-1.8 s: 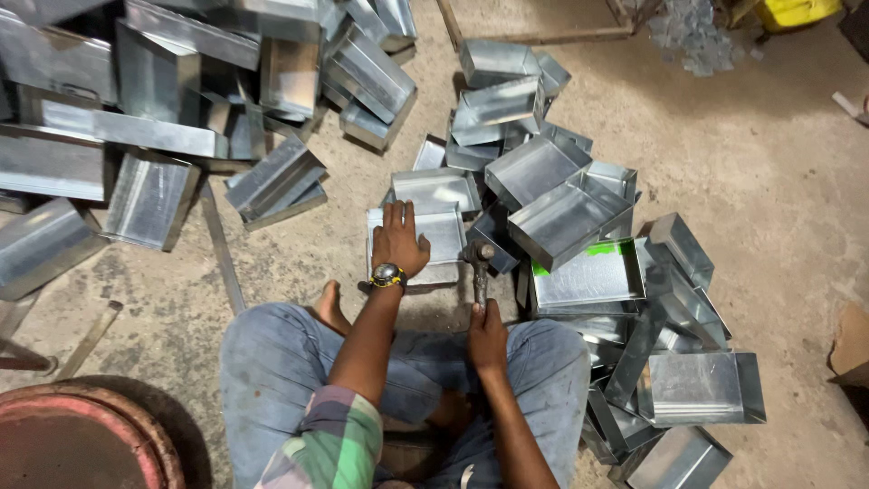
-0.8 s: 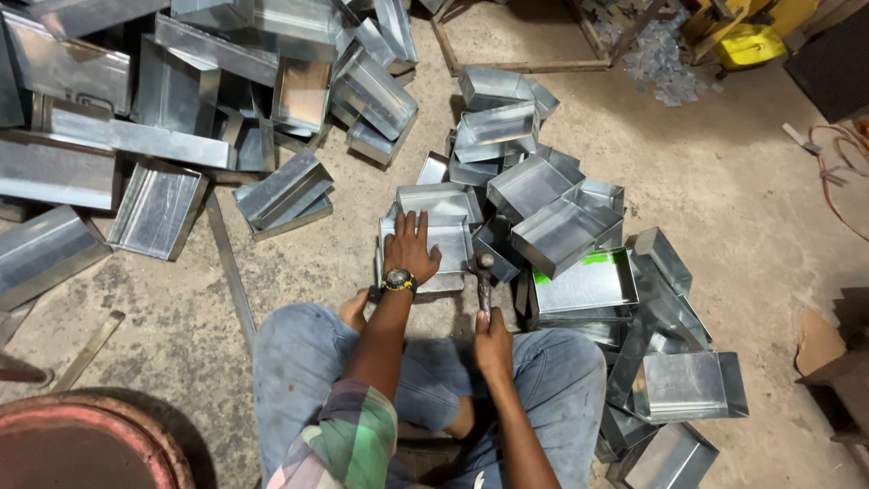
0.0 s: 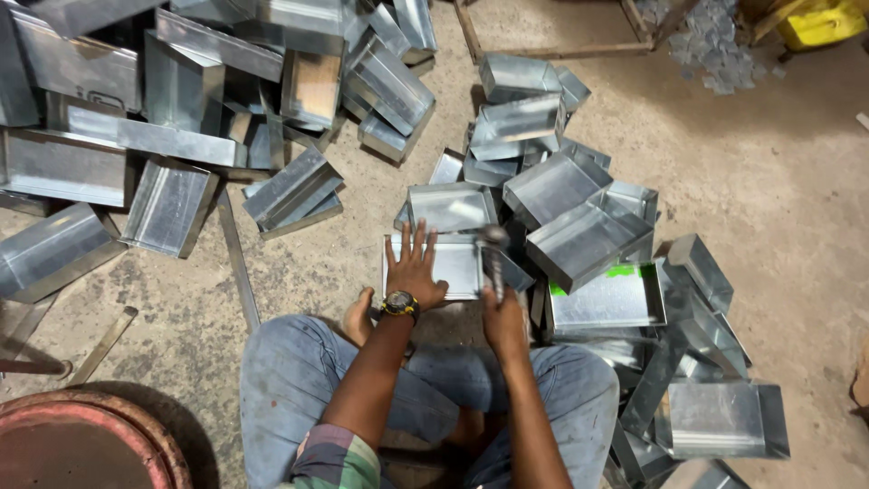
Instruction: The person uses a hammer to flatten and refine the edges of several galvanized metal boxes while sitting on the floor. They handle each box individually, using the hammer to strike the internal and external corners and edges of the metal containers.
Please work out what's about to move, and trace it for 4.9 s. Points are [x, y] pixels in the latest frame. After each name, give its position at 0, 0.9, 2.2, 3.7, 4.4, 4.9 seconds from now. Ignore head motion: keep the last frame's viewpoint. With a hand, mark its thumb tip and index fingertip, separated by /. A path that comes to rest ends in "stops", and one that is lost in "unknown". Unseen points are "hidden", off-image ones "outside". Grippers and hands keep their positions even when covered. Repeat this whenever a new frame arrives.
ball-peen hammer: [496, 268] [532, 271] [524, 293] [515, 289] [524, 285] [644, 320]
left hand: [445, 287]/[432, 228] [441, 284]/[434, 230] [411, 242]/[408, 225] [447, 274]/[430, 220] [416, 257]/[420, 255] [436, 274]/[428, 251]
right hand: [489, 284]/[501, 283] [518, 305]/[526, 304] [513, 319]/[516, 326] [511, 311]/[512, 322] [512, 314]/[512, 322] [584, 352]/[572, 331]

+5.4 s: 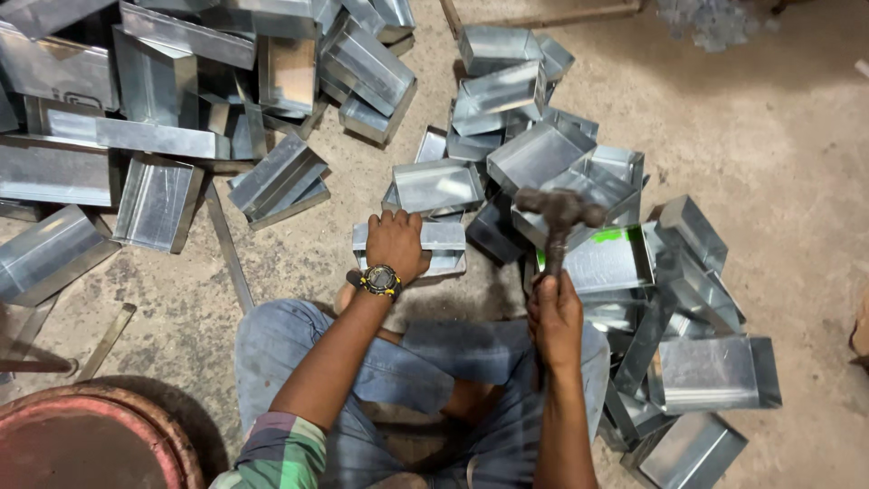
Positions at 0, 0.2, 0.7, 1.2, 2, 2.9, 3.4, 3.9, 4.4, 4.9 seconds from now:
ball-peen hammer: [555, 244] [495, 249] [513, 254] [506, 258] [486, 262] [502, 267] [411, 241] [417, 261] [416, 261] [422, 245]
galvanized metal box: [410, 244] [409, 244] [410, 245] [442, 237] [411, 239] [408, 245] [450, 243] [452, 240] stops
left hand: [425, 253]/[411, 228] [424, 253]/[409, 229] [421, 251]/[412, 224] [412, 260]/[390, 232] [399, 239]/[400, 227] [359, 251]/[326, 229] [400, 265]/[384, 242] [401, 269]/[386, 243] [403, 268]/[382, 240] [393, 263]/[381, 239]
right hand: [547, 280]/[534, 284] [498, 272]/[497, 276] [509, 280]/[500, 296] [498, 313]/[489, 297] [483, 300]/[479, 298] [484, 297]/[484, 297] [412, 270]/[432, 269] [422, 293]/[440, 281] [423, 295]/[438, 278] [427, 299]/[439, 279]

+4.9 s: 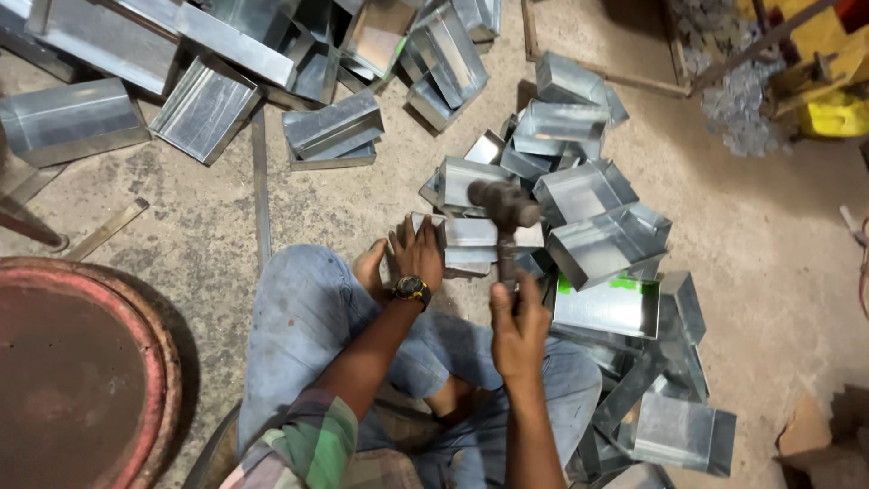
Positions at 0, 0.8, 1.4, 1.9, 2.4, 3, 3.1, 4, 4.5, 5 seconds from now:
ball-peen hammer: [506, 242] [531, 237] [478, 249] [536, 280] [528, 271] [543, 279] [562, 281] [617, 327] [514, 267] [572, 267]
left hand: [430, 248]/[427, 222] [439, 255]/[431, 225] [433, 252]/[427, 219] [439, 253]/[430, 225] [434, 247]/[427, 217] [434, 251]/[428, 213] [434, 252]/[427, 214] [427, 250]/[423, 216] [428, 252]/[426, 215] [435, 224]/[436, 203]
right hand: [498, 291]/[507, 277] [508, 274]/[544, 242] [477, 295]/[489, 265] [507, 334]/[536, 307] [502, 317]/[529, 290] [516, 316]/[545, 290] [530, 326]/[563, 303] [538, 317]/[580, 299] [506, 296]/[532, 273] [544, 307]/[578, 283]

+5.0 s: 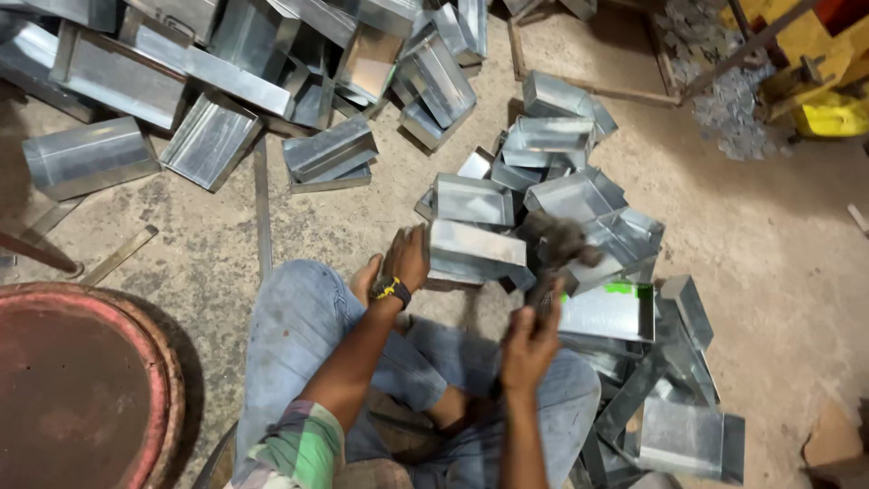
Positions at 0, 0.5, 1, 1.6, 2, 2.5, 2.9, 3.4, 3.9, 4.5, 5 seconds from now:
ball-peen hammer: [549, 269] [545, 266] [547, 264] [621, 277] [528, 271] [531, 287] [543, 287] [553, 287] [487, 256] [521, 262] [509, 281]
galvanized metal box: [475, 253] [474, 253] [475, 248] [450, 255] [448, 252] [447, 255] [449, 254] [450, 259] [487, 262] [455, 253] [454, 257]
left hand: [423, 243]/[423, 223] [475, 238]/[474, 233] [459, 243]/[467, 217] [445, 260]/[450, 240] [443, 246]/[448, 236] [439, 254]/[446, 240] [442, 253]/[449, 236] [442, 255]/[447, 241] [445, 280]/[443, 263] [445, 264]/[446, 240] [456, 254]/[461, 235]
right hand: [525, 310]/[557, 284] [548, 302]/[574, 263] [541, 314]/[559, 279] [596, 323]/[632, 294] [523, 305]/[542, 275] [518, 323]/[537, 295] [531, 327]/[549, 299] [543, 326]/[568, 295] [496, 306]/[509, 263] [516, 311]/[533, 277] [497, 317]/[512, 292]

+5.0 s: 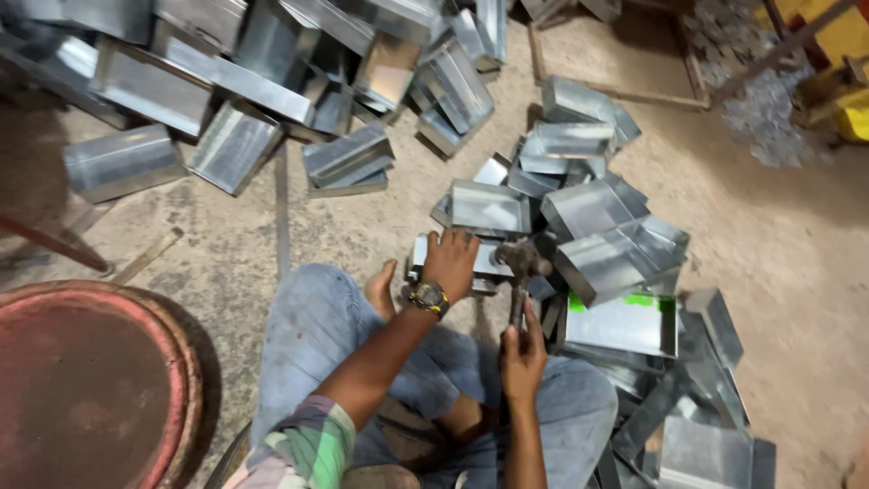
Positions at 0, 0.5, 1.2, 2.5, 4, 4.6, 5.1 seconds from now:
ball-peen hammer: [519, 287] [530, 290] [552, 295] [637, 341] [588, 294] [530, 298] [540, 288]
galvanized metal box: [463, 261] [470, 256] outside hidden hidden hidden hidden
galvanized metal box: [604, 265] [604, 265] [604, 265] [609, 261] [473, 245] [465, 259] [463, 273]
left hand: [465, 257]/[470, 238] [426, 266]/[431, 245] outside [600, 307]/[591, 294] [472, 247]/[458, 206] [465, 262]/[454, 216] [456, 262]/[449, 235]
right hand: [505, 323]/[522, 297] [523, 325]/[540, 299] [537, 322]/[560, 303] [596, 355]/[630, 352] [561, 333]/[586, 312] [524, 326]/[539, 302] [531, 315]/[550, 292]

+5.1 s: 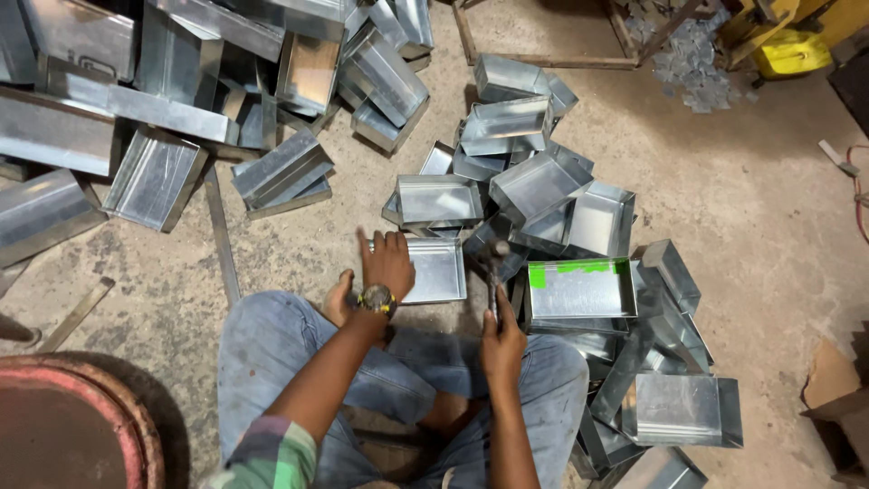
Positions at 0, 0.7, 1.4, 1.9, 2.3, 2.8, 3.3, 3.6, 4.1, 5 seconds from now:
ball-peen hammer: [493, 276] [509, 283] [479, 282] [468, 287] [517, 287] [475, 283] [529, 280] [635, 288] [531, 259] [524, 285]
galvanized metal box: [417, 270] [414, 240] [415, 253] [407, 277] [410, 278] [412, 276] [418, 239] [409, 255] stops
left hand: [408, 260]/[396, 233] [437, 252]/[414, 201] [437, 263]/[418, 209] [431, 301]/[415, 242] [429, 302]/[415, 244] [431, 301]/[418, 244] [413, 233]/[419, 220] [418, 263]/[414, 235] [419, 261]/[420, 235] [383, 251]/[365, 216]
right hand: [487, 305]/[503, 278] [500, 327]/[517, 299] [474, 313]/[486, 283] [469, 314]/[476, 282] [497, 328]/[517, 303] [481, 317]/[491, 291] [514, 312]/[538, 285] [577, 328]/[625, 303] [521, 299]/[543, 269] [513, 315]/[532, 287]

